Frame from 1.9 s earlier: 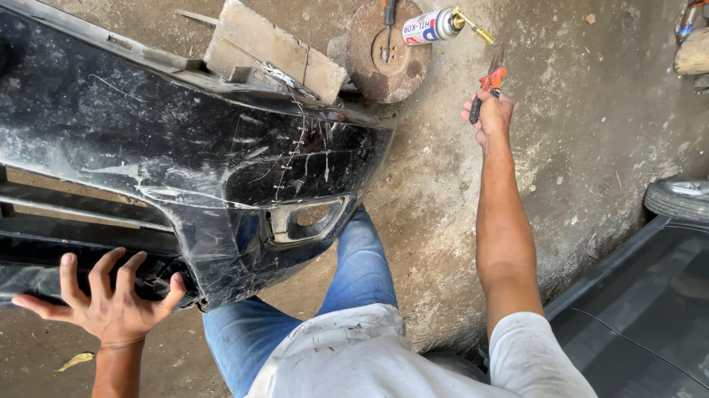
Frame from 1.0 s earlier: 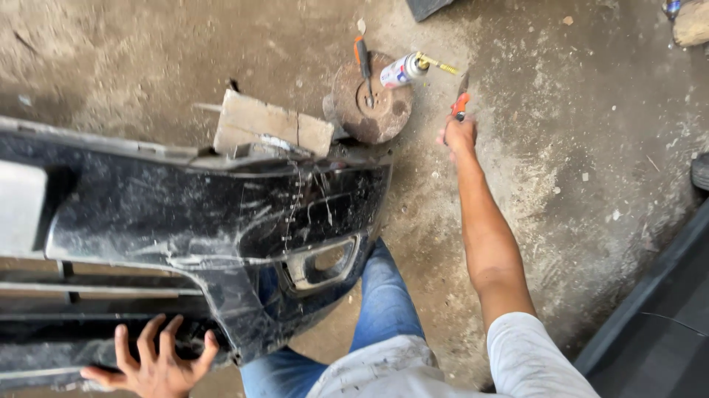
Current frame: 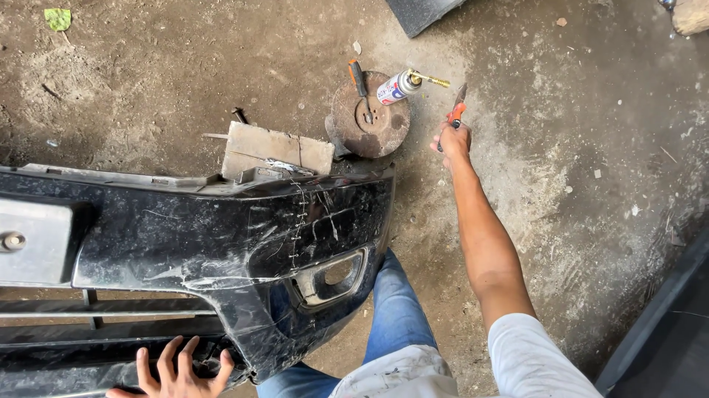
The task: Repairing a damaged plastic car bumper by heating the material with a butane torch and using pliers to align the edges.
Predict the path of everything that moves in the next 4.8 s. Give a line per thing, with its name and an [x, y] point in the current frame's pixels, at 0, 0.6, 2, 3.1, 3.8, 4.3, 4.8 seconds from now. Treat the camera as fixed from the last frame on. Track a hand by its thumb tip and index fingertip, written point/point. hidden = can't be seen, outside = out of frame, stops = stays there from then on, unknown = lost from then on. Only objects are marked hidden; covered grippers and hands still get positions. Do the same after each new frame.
black plastic car bumper: [183, 256] [185, 255] hidden hidden [186, 294] [158, 299] [158, 291]
pliers with orange and black handles: [456, 112] [456, 111] [457, 112] [453, 109] [469, 148] [299, 391] [243, 384]
right hand: [444, 123]/[444, 121] [443, 121]/[442, 122] [445, 121]/[445, 124] [444, 119]/[445, 120] [472, 137]/[467, 139] outside/[301, 381] outside/[251, 377]

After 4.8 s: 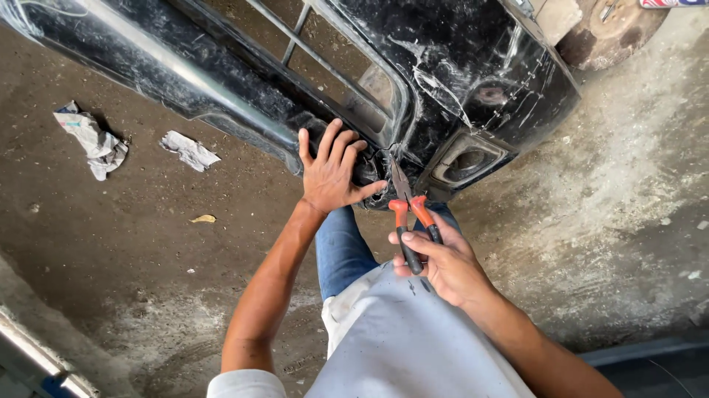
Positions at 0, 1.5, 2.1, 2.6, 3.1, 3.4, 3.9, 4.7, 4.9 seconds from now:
black plastic car bumper: [366, 66] [349, 69] [348, 78] [349, 78] [351, 76] [353, 77] [354, 81] stops
pliers with orange and black handles: [409, 207] [401, 188] [409, 203] [396, 191] [393, 187] [393, 188] [390, 187] [382, 179] [381, 178]
left hand: [388, 179]/[360, 144] [380, 158]/[363, 144] [380, 163]/[362, 147] [379, 161]/[362, 146] [378, 159]/[362, 145] [379, 160]/[363, 146] [379, 159]/[363, 146] [380, 165]/[363, 145] [382, 166]/[363, 145]
right hand: [411, 236]/[410, 205] [399, 212]/[409, 187] [407, 235]/[414, 205] [395, 217]/[401, 195] [389, 213]/[394, 195] [387, 217]/[393, 198] [383, 217]/[390, 194] [366, 211]/[373, 191] [364, 211]/[372, 192]

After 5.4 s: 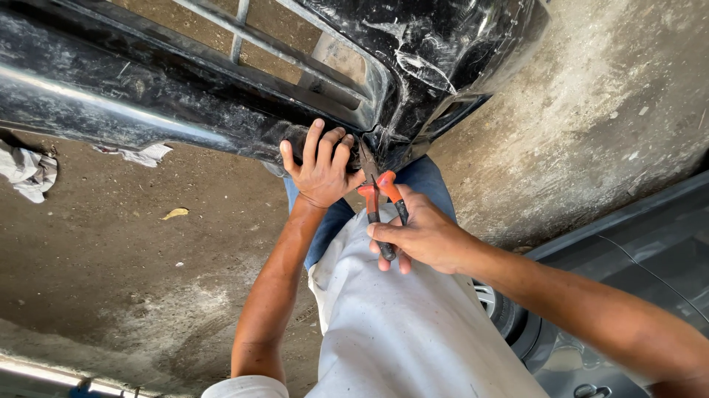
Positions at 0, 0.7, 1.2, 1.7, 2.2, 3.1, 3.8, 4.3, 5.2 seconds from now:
black plastic car bumper: [319, 69] [319, 67] [317, 72] [324, 71] [326, 57] [328, 48] [326, 58] [325, 61] [330, 64]
pliers with orange and black handles: [378, 188] [384, 193] [486, 198] [694, 191] [548, 18] hidden hidden hidden hidden
right hand: [370, 228]/[369, 200] [412, 219]/[407, 209] [513, 244]/[502, 214] [679, 176]/[665, 147] [562, 112]/[602, 53] [419, 171]/[417, 143] [378, 201]/[383, 137] [370, 199]/[368, 145] [366, 173]/[403, 118]

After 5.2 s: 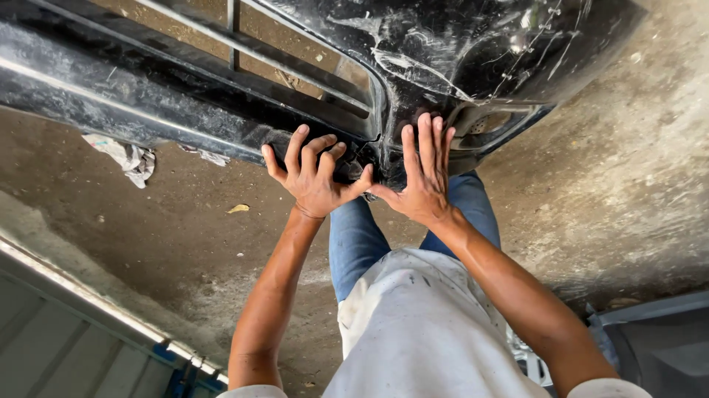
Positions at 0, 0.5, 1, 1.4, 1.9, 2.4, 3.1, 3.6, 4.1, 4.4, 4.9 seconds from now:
black plastic car bumper: [327, 69] [320, 74] [321, 76] [323, 77] [323, 74] [323, 67] [331, 63] [333, 62] [323, 42] [323, 42] [325, 56]
left hand: [369, 161]/[340, 149] [371, 156]/[346, 145] [367, 154]/[346, 146] [364, 155]/[347, 144] [350, 154]/[347, 144] [377, 160]/[348, 141] [366, 157]/[347, 148] stops
right hand: [370, 187]/[410, 128] [365, 185]/[408, 128] [365, 185]/[457, 116] stops

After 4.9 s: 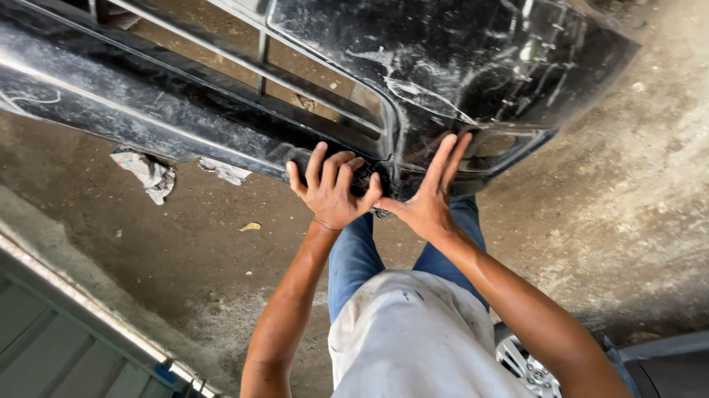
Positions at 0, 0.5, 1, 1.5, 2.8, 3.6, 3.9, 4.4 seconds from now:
black plastic car bumper: [338, 83] [330, 82] [334, 84] [333, 90] [350, 80] [415, 113] stops
left hand: [375, 171]/[358, 163] [377, 171]/[358, 163] [377, 174]/[360, 162] [385, 178]/[359, 163] [394, 197]/[358, 166] [450, 305]/[439, 303] [472, 318]/[463, 312] [523, 302]/[512, 299]
right hand: [374, 204]/[458, 137] [374, 201]/[456, 136] [374, 200]/[456, 135] [387, 210]/[452, 140] [486, 247]/[499, 207] [633, 249]/[636, 218] [649, 251]/[649, 227] outside

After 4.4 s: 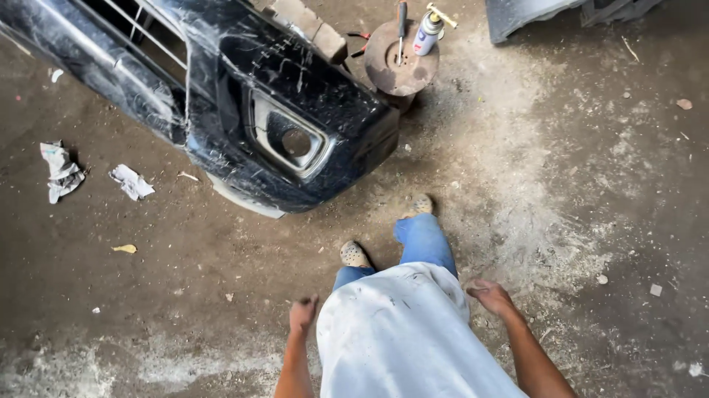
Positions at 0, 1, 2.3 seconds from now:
left hand: [318, 295]/[315, 300] [465, 183]/[455, 191] outside
right hand: [467, 289]/[475, 281] [598, 49]/[598, 39] outside

